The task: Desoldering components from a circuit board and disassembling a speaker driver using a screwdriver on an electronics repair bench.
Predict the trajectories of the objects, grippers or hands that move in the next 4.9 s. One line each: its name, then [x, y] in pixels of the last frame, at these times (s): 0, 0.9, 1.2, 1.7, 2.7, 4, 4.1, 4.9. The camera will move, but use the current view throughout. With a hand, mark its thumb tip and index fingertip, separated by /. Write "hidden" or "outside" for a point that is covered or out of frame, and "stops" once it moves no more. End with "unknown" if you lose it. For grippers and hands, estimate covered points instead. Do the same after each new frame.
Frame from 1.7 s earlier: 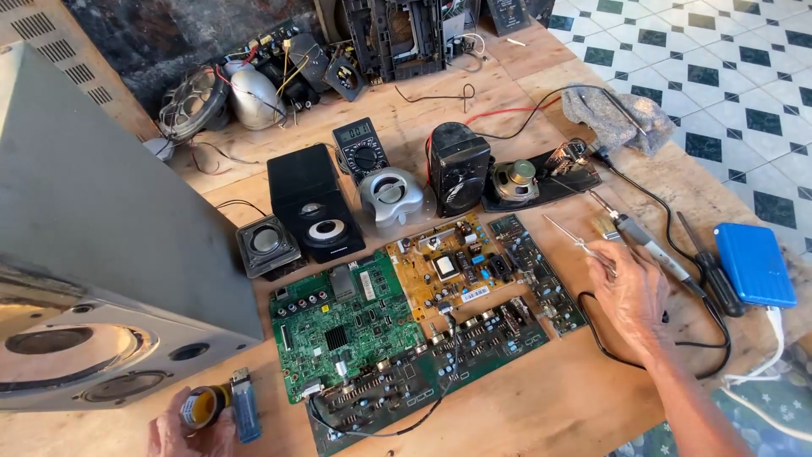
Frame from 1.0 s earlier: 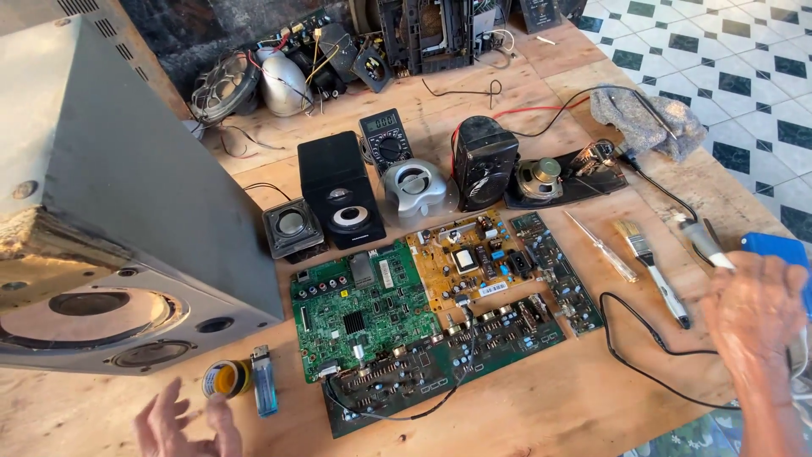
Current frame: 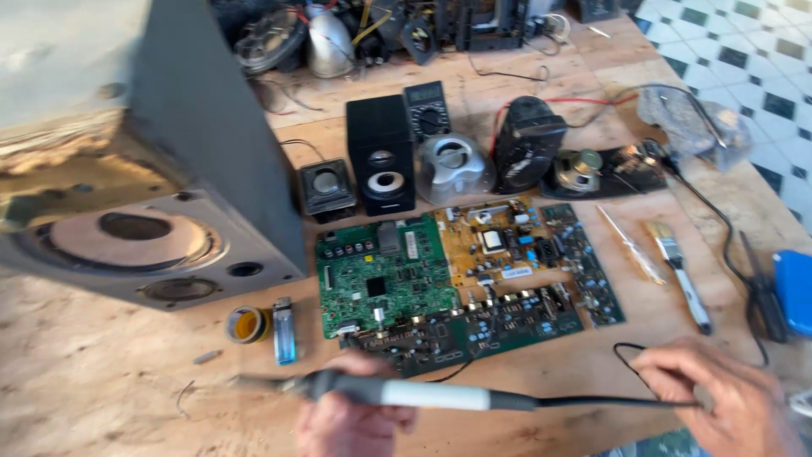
white and grey soldering iron: [400, 394] [404, 409] [431, 389] [474, 292] [489, 227] [470, 275] [467, 276] [475, 264]
left hand: [342, 396]/[372, 371] [349, 409]/[375, 392] [385, 384]/[404, 369] [436, 304]/[450, 293] [388, 314]/[377, 290] [348, 335]/[333, 312] [305, 333]/[262, 306] [256, 325]/[223, 306]
right hand: [681, 380]/[640, 371] [719, 328]/[699, 332] outside/[770, 270] [703, 279]/[697, 246] [451, 236]/[441, 221] [426, 269]/[436, 251] [424, 270]/[435, 253] [429, 258]/[439, 241]

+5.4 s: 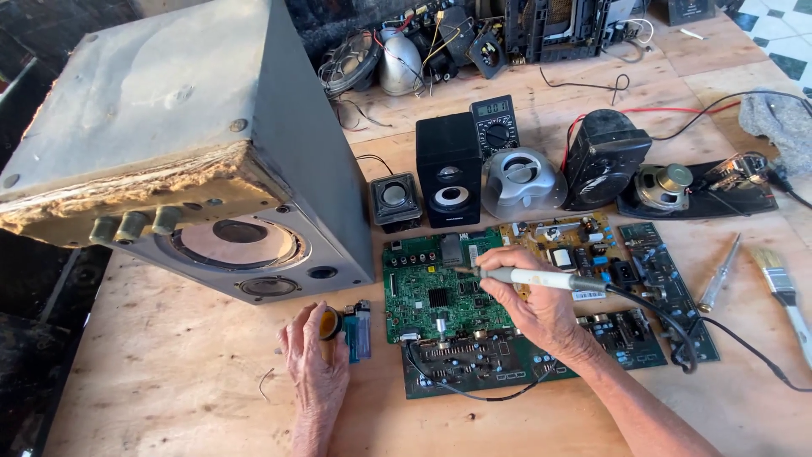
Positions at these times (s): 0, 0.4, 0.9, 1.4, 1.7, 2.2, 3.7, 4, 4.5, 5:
white and grey soldering iron: [527, 277] [513, 277] [505, 278] [505, 281] stops
right hand: [486, 282]/[488, 268] [475, 289]/[476, 276] [474, 290]/[471, 275] [473, 293]/[472, 279] [474, 292]/[474, 277] [472, 293]/[473, 280] stops

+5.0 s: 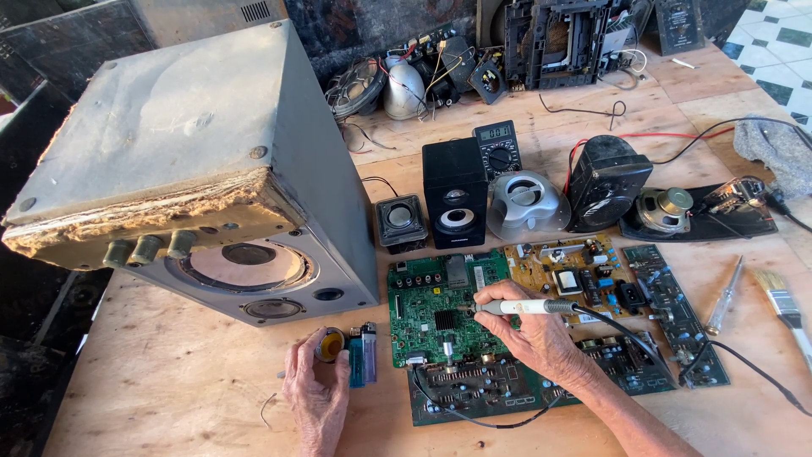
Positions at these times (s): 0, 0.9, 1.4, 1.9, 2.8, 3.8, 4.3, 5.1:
white and grey soldering iron: [513, 306] [512, 306] [512, 307] [515, 308] [513, 307] [641, 245] [616, 245] [613, 264]
left hand: [342, 352]/[325, 329] [342, 352]/[324, 330] [343, 353]/[324, 330] [342, 354]/[324, 331] [342, 353]/[325, 330] [345, 353]/[323, 330] [358, 352]/[333, 331] [461, 312]/[444, 278]
right hand: [481, 318]/[479, 303] [480, 316]/[479, 300] [477, 316]/[476, 300] [477, 316]/[477, 301] [477, 316]/[477, 301] [581, 248]/[589, 230] [559, 252]/[566, 235] [570, 257]/[572, 253]

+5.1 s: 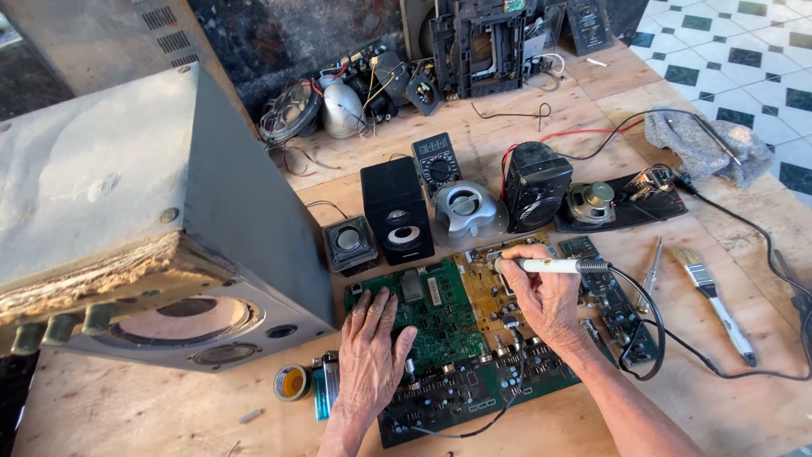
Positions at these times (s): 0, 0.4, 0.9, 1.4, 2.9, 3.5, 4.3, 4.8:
white and grey soldering iron: [540, 265] [535, 255] [529, 260] [529, 262] [528, 274] [525, 276] [517, 279] [617, 264]
left hand: [411, 329]/[393, 296] [413, 330]/[393, 296] [410, 330]/[403, 308] [403, 327]/[403, 312] stops
right hand: [503, 263]/[505, 259] [500, 261]/[504, 259] [498, 265]/[501, 263] [497, 267]/[499, 266] [494, 274]/[498, 268] [495, 273]/[497, 269] [494, 272]/[495, 270] [586, 247]/[591, 234]

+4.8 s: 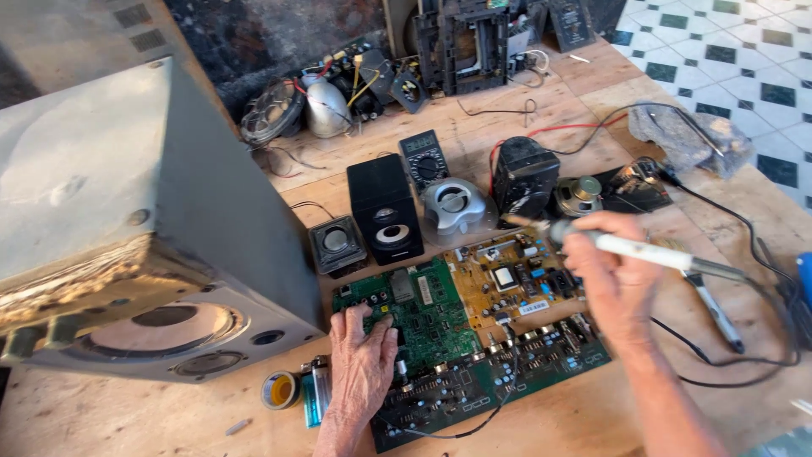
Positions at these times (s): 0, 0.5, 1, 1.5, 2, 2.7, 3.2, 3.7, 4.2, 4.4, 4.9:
white and grey soldering iron: [617, 245] [729, 291] [667, 293] [646, 286] stops
right hand: [575, 239]/[580, 226] [704, 281]/[706, 268] [682, 303]/[654, 273] [678, 370]/[668, 319] [716, 319]/[637, 315] [490, 178]/[507, 134] [493, 183]/[509, 135] [494, 158]/[511, 124] [451, 209]/[447, 175] [452, 230]/[434, 187] [463, 220]/[423, 190]

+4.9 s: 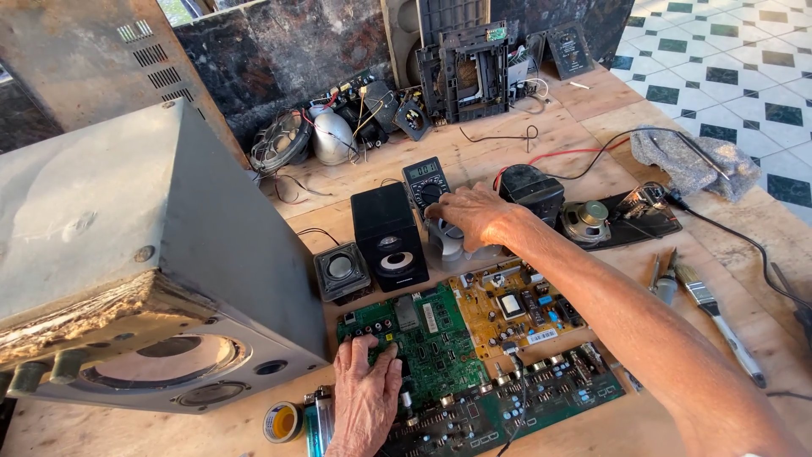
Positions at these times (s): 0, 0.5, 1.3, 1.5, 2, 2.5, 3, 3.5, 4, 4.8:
right hand: [469, 248]/[429, 218] [468, 250]/[429, 217] [498, 235]/[481, 165] [514, 231]/[494, 171] [518, 224]/[498, 155] [575, 212]/[589, 212] [579, 213]/[584, 207] [580, 161]/[574, 155] [463, 247]/[450, 222] [472, 248]/[442, 215]

